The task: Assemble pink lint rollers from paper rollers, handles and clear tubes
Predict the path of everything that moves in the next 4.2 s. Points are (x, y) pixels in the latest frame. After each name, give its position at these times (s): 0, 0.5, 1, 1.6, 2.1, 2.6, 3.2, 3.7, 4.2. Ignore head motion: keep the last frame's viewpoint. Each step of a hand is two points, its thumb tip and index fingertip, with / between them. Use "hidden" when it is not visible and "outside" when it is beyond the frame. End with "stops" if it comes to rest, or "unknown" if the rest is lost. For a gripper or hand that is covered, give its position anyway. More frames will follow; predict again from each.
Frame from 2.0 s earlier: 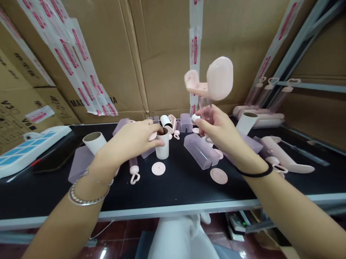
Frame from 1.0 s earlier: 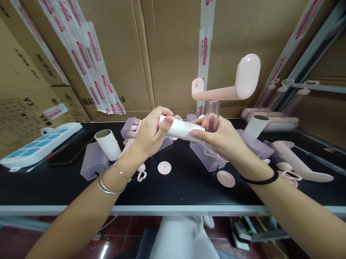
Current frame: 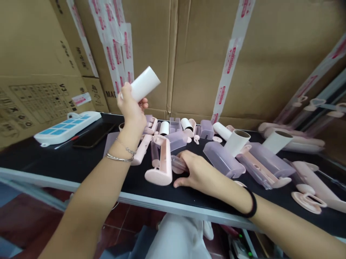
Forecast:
pink roller frame with clear handle: (165, 160) (283, 108) (258, 104) (248, 101) (237, 105) (215, 116) (204, 131) (203, 133) (213, 146)
white paper roller: (142, 86) (184, 114) (197, 126) (206, 132) (204, 139) (194, 128) (181, 115) (187, 123) (198, 128)
round pink end cap: (122, 98) (164, 112) (176, 123) (183, 124) hidden hidden (182, 139) (181, 145) hidden
round pink end cap: (206, 140) (219, 125) (222, 128) (237, 136) (223, 132) (205, 115) (184, 95) (198, 104) (212, 115)
left hand: (122, 78)/(132, 87) (175, 106)/(171, 108) (192, 119)/(186, 119) (208, 132)/(197, 124) (201, 152)/(211, 129) unknown
right hand: (175, 183)/(185, 170) (215, 130)/(229, 135) (217, 134)/(232, 131) (237, 142)/(225, 136) (222, 130)/(219, 137) (224, 128)/(218, 137) (216, 137)/(209, 151) (215, 139)/(210, 151) (222, 136)/(213, 130)

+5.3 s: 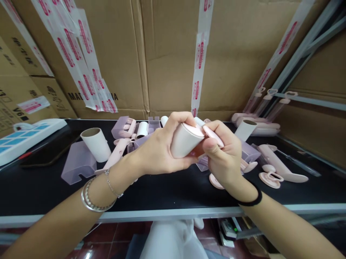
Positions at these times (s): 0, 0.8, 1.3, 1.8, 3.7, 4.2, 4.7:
pink roller frame with clear handle: (204, 145) (194, 154) (195, 157) (193, 160) (189, 144) (193, 143) (223, 141)
white paper roller: (185, 140) (182, 136) (186, 139) (187, 139) (175, 131) (180, 133) (184, 134)
round pink end cap: (193, 129) (197, 128) (201, 131) (200, 128) (177, 109) (182, 112) (188, 116)
left hand: (195, 159)/(192, 127) (188, 153)/(192, 119) (196, 155)/(194, 124) (202, 150)/(193, 125) (183, 121)/(171, 111) (192, 135)/(177, 109) (196, 142)/(180, 115)
right hand: (206, 138)/(204, 140) (204, 128)/(202, 136) (213, 123)/(204, 138) (210, 123)/(202, 132) (175, 164)/(191, 110) (197, 133)/(195, 111) (236, 109)/(221, 108)

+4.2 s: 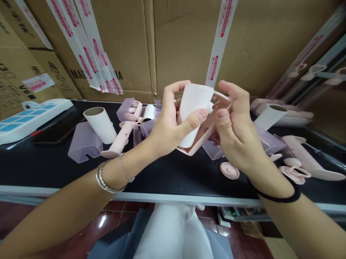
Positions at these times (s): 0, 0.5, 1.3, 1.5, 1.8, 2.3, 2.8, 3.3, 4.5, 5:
pink roller frame with clear handle: (208, 128) (250, 126) (211, 128) (212, 128) (205, 128) (210, 146) (235, 128) (231, 124) (188, 129) (182, 129)
white paper roller: (193, 114) (198, 117) (192, 114) (194, 115) (192, 115) (210, 115) (248, 98) (248, 100) (204, 117) (240, 93)
round pink end cap: hidden hidden hidden hidden hidden hidden (193, 101) (197, 102) (192, 90) (249, 41)
round pink end cap: (200, 86) (206, 93) (211, 103) (213, 101) (211, 102) (239, 106) (314, 92) hidden hidden hidden
left hand: (211, 116)/(191, 85) (212, 126)/(194, 93) (191, 130)/(203, 93) (196, 131)/(204, 93) (196, 129)/(201, 96) (215, 126)/(209, 89) (218, 126)/(205, 80) (205, 121)/(207, 79) (183, 90)/(181, 101) (172, 85)/(175, 96)
right hand: (217, 115)/(214, 87) (282, 79)/(254, 82) (210, 132)/(225, 103) (211, 131)/(226, 102) (202, 132)/(217, 105) (214, 113)/(218, 90) (249, 113)/(281, 81) (244, 113)/(253, 89) (192, 117)/(186, 107) (221, 93)/(218, 83)

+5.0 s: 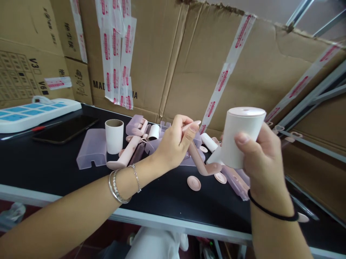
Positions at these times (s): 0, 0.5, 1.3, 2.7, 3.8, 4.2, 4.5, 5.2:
pink roller frame with clear handle: (196, 154) (195, 157) (196, 164) (189, 155) (189, 156) (187, 158) (188, 159) (184, 158)
white paper roller: (240, 138) (218, 153) (217, 156) (204, 144) (202, 149) (199, 151) stops
round pink end cap: (246, 112) (207, 133) (204, 133) hidden (196, 128) (194, 132) stops
round pink end cap: hidden (230, 177) (228, 180) (206, 168) (206, 171) (203, 173) (203, 173) (199, 174)
left hand: (197, 123)/(192, 128) (198, 129)/(198, 133) (198, 129)/(198, 137) (191, 123)/(184, 134) (195, 122)/(193, 134) (191, 123)/(188, 135) stops
right hand: (228, 136)/(224, 127) (208, 149)/(201, 141) (207, 145)/(203, 148) (202, 131)/(200, 135) (194, 142)/(194, 132) (192, 144)/(192, 134) stops

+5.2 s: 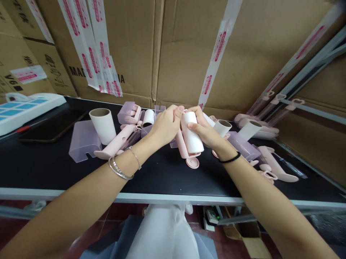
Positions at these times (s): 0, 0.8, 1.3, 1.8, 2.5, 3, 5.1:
pink roller frame with clear handle: (180, 140) (186, 133) (182, 130) (182, 131) (184, 137) (183, 139) (177, 151)
white paper roller: (192, 133) (207, 117) (224, 109) (223, 109) (202, 128) (201, 128) hidden
round pink end cap: (195, 153) (201, 139) (199, 152) stops
left hand: (182, 104)/(182, 115) (190, 106)/(185, 108) (186, 102)/(181, 104) (188, 103)/(182, 105) (186, 100)/(188, 106) (189, 102)/(194, 103) (194, 132)/(186, 108)
right hand: (186, 123)/(186, 114) (200, 109)/(213, 96) (226, 98)/(235, 90) (222, 101)/(224, 87) (194, 133)/(192, 114) (194, 132)/(193, 112) unknown

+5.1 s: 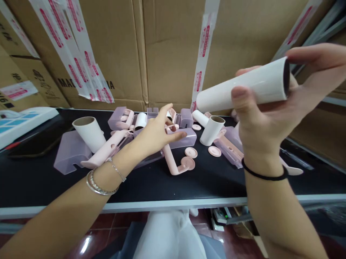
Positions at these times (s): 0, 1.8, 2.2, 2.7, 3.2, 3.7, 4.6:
pink roller frame with clear handle: (169, 155) (166, 158) (166, 154) (164, 147) (163, 146) (160, 140) (157, 138)
white paper roller: hidden (187, 114) (176, 102) (167, 89) (165, 89) (152, 80) (143, 76)
round pink end cap: (196, 127) (196, 127) (196, 127) (178, 147) (170, 155) (165, 154) (163, 151)
left hand: (184, 133)/(175, 109) (186, 140)/(182, 124) (184, 133)/(181, 110) (181, 123)/(173, 98) (180, 120)/(171, 101) (171, 109)/(161, 97) (167, 105)/(157, 99)

